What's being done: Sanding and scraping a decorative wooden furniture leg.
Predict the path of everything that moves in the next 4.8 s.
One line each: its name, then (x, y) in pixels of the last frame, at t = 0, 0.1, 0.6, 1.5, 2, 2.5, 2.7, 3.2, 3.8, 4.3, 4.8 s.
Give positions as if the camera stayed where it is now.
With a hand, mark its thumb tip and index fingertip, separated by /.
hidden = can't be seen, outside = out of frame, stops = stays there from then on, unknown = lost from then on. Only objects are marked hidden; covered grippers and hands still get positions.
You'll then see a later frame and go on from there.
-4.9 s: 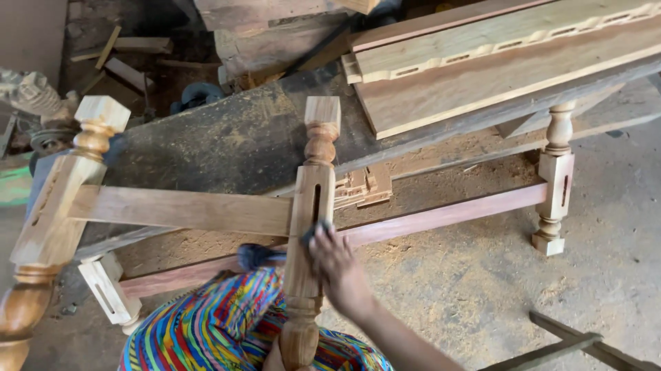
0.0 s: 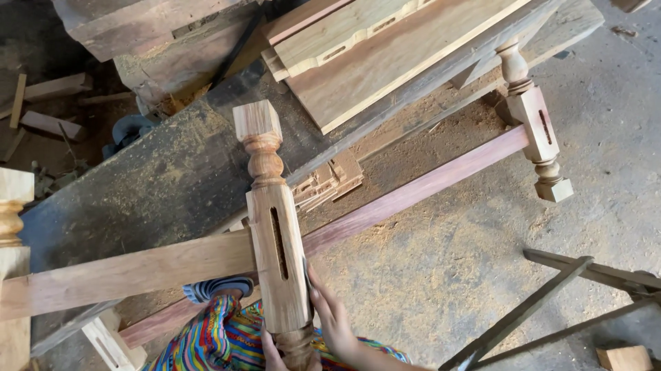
pair of turned wooden legs joined by a tan rail: (134, 274) (135, 270) (132, 265) (120, 275) (121, 274) (120, 265) (118, 264) (119, 262) stops
dark folded piece of sandpaper: (308, 276) (310, 285) (315, 298) (296, 287) (285, 229) (293, 231) (302, 226) (296, 207) (287, 198) (290, 238) (247, 202)
left hand: (317, 355)/(267, 319) (317, 352)/(266, 319) (315, 344)/(265, 316) (317, 349)/(265, 317) (319, 353)/(267, 321) (323, 347)/(274, 314) (321, 342)/(270, 308) (320, 336)/(272, 303) stops
right hand: (314, 286)/(307, 263) (316, 291)/(308, 270) (319, 287)/(303, 293) (295, 327)/(299, 277) (284, 264)/(280, 224) (290, 247)/(297, 213) (294, 234)/(306, 204) (288, 205)/(295, 190) (283, 198)/(287, 185) (286, 239)/(280, 237) (247, 224)/(235, 225)

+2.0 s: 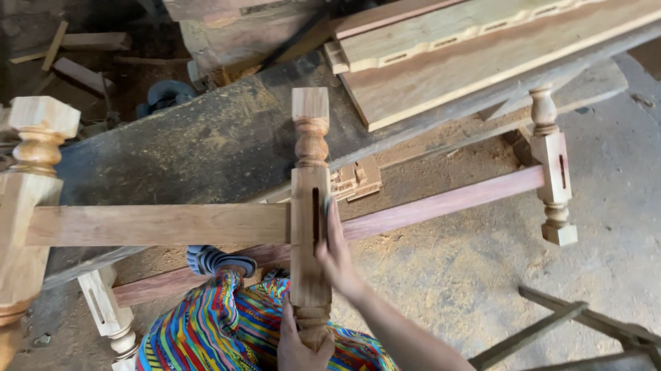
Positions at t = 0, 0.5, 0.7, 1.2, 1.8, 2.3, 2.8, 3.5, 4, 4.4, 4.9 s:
pair of turned wooden legs joined by a tan rail: (161, 225) (161, 216) (159, 216) (157, 214) (158, 215) (161, 216) (160, 216) (166, 212) (176, 212) (169, 216) (167, 218)
dark folded piece of sandpaper: (328, 211) (332, 216) (337, 214) (335, 196) (328, 186) (335, 219) (300, 179) (301, 232) (307, 182) (305, 196) (308, 173)
left hand: (330, 339)/(285, 299) (336, 334)/(294, 293) (335, 328)/(292, 286) (335, 322)/(295, 282) (335, 319)/(295, 280) (337, 322)/(297, 282) (336, 323)/(296, 284) (339, 325)/(302, 288) (338, 324)/(301, 286) (339, 324)/(299, 288) (341, 328)/(301, 291)
right hand: (322, 244)/(325, 205) (326, 230)/(339, 200) (329, 220)/(343, 195) (328, 192)/(337, 179) (324, 184)/(331, 173) (328, 221)/(327, 215) (295, 199)/(282, 199) (297, 252)/(287, 240) (302, 199)/(289, 192) (307, 204)/(296, 203) (300, 192)/(294, 184)

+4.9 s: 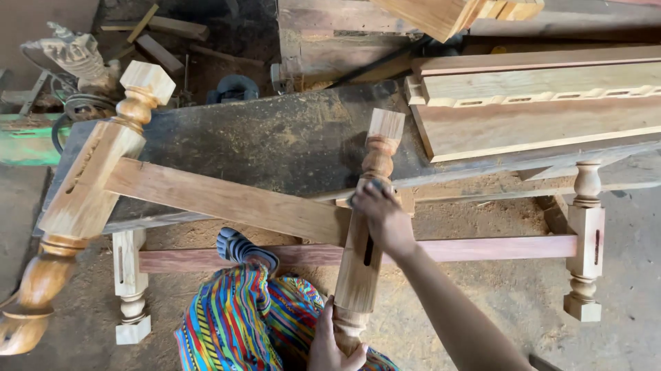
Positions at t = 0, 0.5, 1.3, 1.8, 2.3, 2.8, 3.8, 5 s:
dark folded piece of sandpaper: (372, 192) (373, 241) (383, 206) (372, 242) (378, 297) (377, 305) hidden hidden
left hand: (362, 349)/(332, 302) (362, 353)/(331, 304) (344, 356)/(316, 307) (338, 354)/(307, 310) (342, 358)/(311, 311) (348, 354)/(318, 309) (346, 353)/(319, 307) (363, 331)/(334, 289)
right hand: (360, 207)/(356, 199) (377, 249)/(364, 236) (379, 224)/(383, 203) (370, 257)/(376, 234) (375, 310)/(378, 284) (382, 310)/(376, 306) (388, 210)/(363, 210) (385, 278)/(359, 280)

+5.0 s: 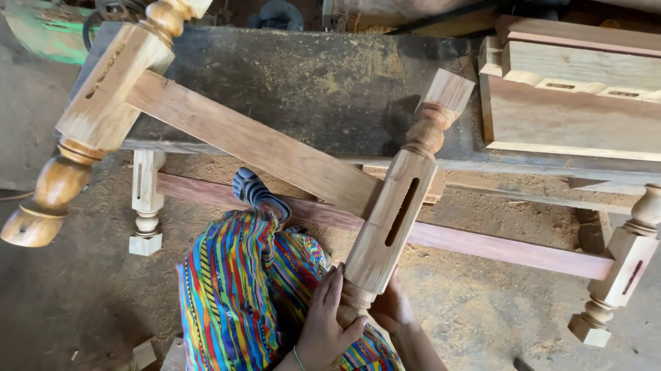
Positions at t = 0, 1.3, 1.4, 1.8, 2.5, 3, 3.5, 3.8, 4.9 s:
pair of turned wooden legs joined by a tan rail: (253, 144) (248, 138) (247, 135) (257, 129) (256, 129) (252, 128) (247, 138) (257, 133) (259, 139)
dark folded piece of sandpaper: hidden (408, 284) (439, 269) (407, 260) (351, 243) (354, 242) (359, 241) (366, 266) (387, 257)
left hand: (364, 319)/(342, 269) (364, 302)/(350, 250) (361, 301)/(358, 263) (369, 301)/(368, 266) (375, 299)/(369, 264) (374, 295)/(364, 260) (356, 255)/(346, 250) (372, 299)/(385, 278) (390, 292)/(403, 270)
right hand: (398, 266)/(369, 261) (423, 272)/(417, 260) (448, 251)/(440, 239) (351, 227)/(369, 227) (341, 211)/(359, 216) (328, 214)/(346, 216) (411, 267)/(415, 244) (401, 300)/(385, 278) (371, 331)/(366, 300)

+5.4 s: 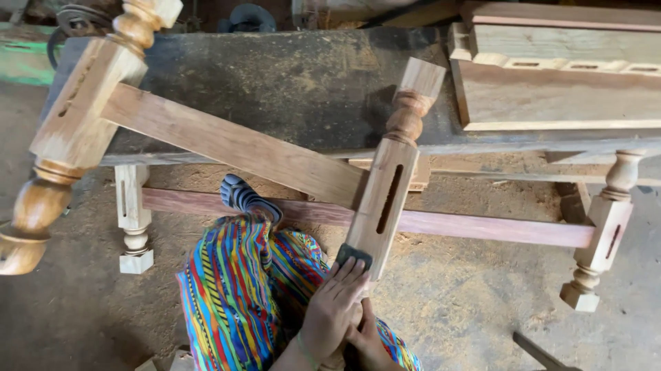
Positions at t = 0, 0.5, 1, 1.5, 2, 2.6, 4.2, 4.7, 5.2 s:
pair of turned wooden legs joined by a tan rail: (233, 146) (245, 139) (248, 138) (247, 142) (240, 148) (236, 149) (322, 188) (290, 181) (244, 183)
dark folded piece of sandpaper: (353, 260) (342, 244) (348, 240) (348, 222) hidden hidden hidden hidden hidden
left hand: (361, 299)/(369, 271) (339, 262)/(341, 230) (351, 250)/(351, 228) (356, 231)/(352, 212) (366, 225)/(362, 210) (377, 253)/(370, 238) unknown
right hand: (348, 328)/(349, 289) (354, 319)/(360, 291) (363, 314)/(369, 289) (360, 316)/(367, 291) (350, 324)/(363, 296) (337, 328)/(345, 291) (468, 263)/(450, 247) (404, 287)/(389, 279) (387, 306)/(372, 292)

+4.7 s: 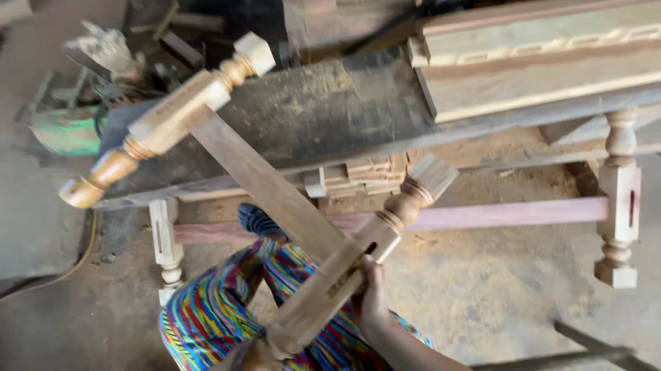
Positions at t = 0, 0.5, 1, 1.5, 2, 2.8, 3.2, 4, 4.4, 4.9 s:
pair of turned wooden legs joined by a tan rail: (268, 190) (237, 200) (251, 195) (243, 186) (235, 183) (237, 181) (237, 182) (231, 182) (233, 181) (243, 178)
dark folded piece of sandpaper: hidden hidden (370, 281) (365, 264) (400, 257) (366, 254) (352, 235) (324, 220) (355, 252) (387, 268)
right hand: (369, 264)/(361, 263) (361, 287)/(352, 281) (383, 278)/(383, 270) (354, 278)/(369, 249) (398, 268)/(399, 254) (370, 260)/(370, 249) (363, 241)/(359, 232) (334, 222)/(343, 222) (359, 254)/(360, 244) (384, 270)/(392, 264)

